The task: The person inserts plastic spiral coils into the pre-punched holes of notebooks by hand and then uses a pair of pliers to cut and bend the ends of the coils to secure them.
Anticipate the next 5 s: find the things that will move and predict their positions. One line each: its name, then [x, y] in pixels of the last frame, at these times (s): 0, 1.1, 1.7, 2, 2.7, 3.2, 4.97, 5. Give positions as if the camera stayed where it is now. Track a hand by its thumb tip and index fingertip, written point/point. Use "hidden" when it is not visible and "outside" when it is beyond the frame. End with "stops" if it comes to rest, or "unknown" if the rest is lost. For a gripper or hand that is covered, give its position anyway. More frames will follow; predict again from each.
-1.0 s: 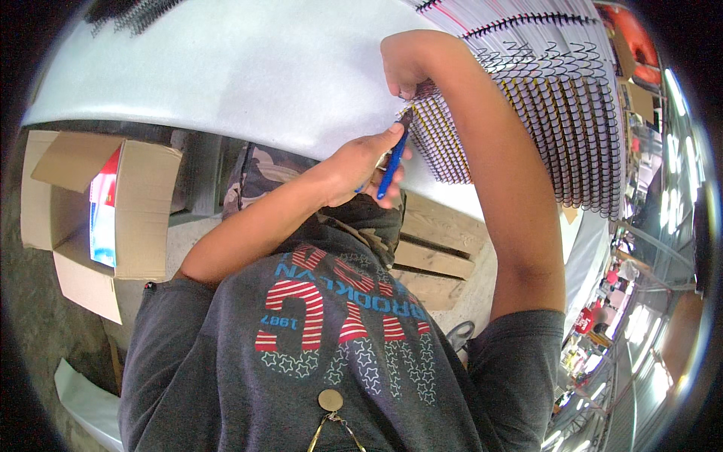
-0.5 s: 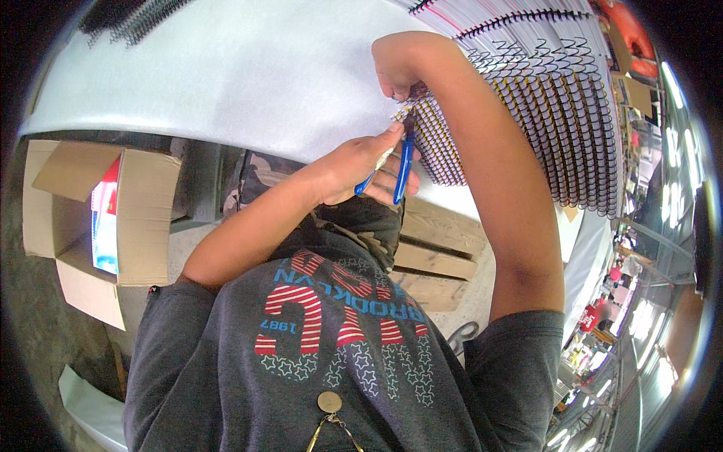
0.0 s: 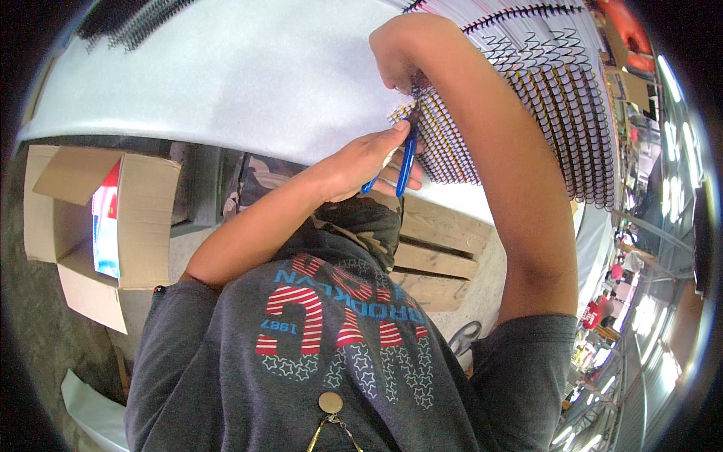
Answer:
blue-handled cutting pliers: [399, 150] [400, 147] [414, 148] [414, 151] [427, 147] [423, 148] [445, 143] [447, 142]
bunch of black coil offcuts: [418, 81] [424, 85] [437, 79] [436, 80] [455, 73] [455, 76] [484, 65] [483, 65]
left hand: [402, 118]/[419, 153] [400, 116]/[417, 152] [415, 110]/[433, 150] [413, 120]/[428, 159] [429, 105]/[447, 147] [420, 113]/[434, 158] [448, 104]/[465, 151] [450, 101]/[468, 149]
right hand: [419, 86]/[405, 81] [422, 88]/[401, 85] [432, 81]/[425, 78] [425, 77]/[426, 72] [455, 76]/[453, 70] [449, 77]/[426, 72] [467, 67]/[454, 50] [466, 67]/[454, 51]

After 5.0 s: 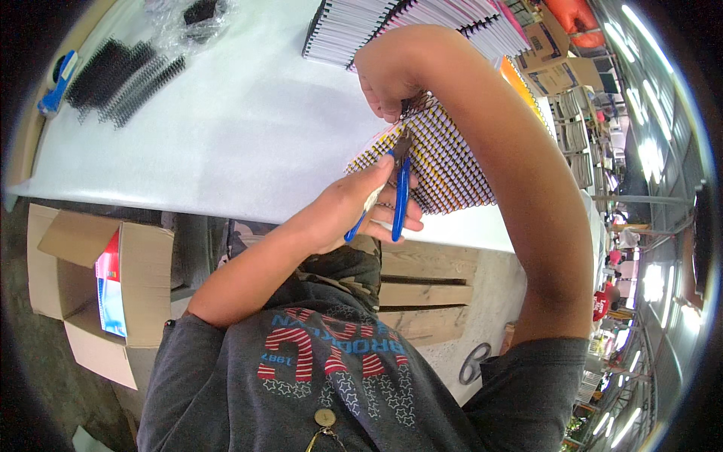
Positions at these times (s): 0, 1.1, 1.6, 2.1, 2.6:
blue-handled cutting pliers: [390, 183] [400, 173] [398, 169] [407, 169] [408, 165]
bunch of black coil offcuts: [412, 105] [423, 93] [422, 92] [418, 99] [410, 97]
left hand: [383, 148]/[412, 184] [389, 138]/[421, 173] [373, 133]/[416, 170] [398, 122]/[436, 166] [397, 127]/[436, 170]
right hand: [396, 112]/[386, 99] [413, 95]/[403, 87] [405, 99]/[389, 92] [411, 97]/[403, 82] [402, 99]/[395, 81]

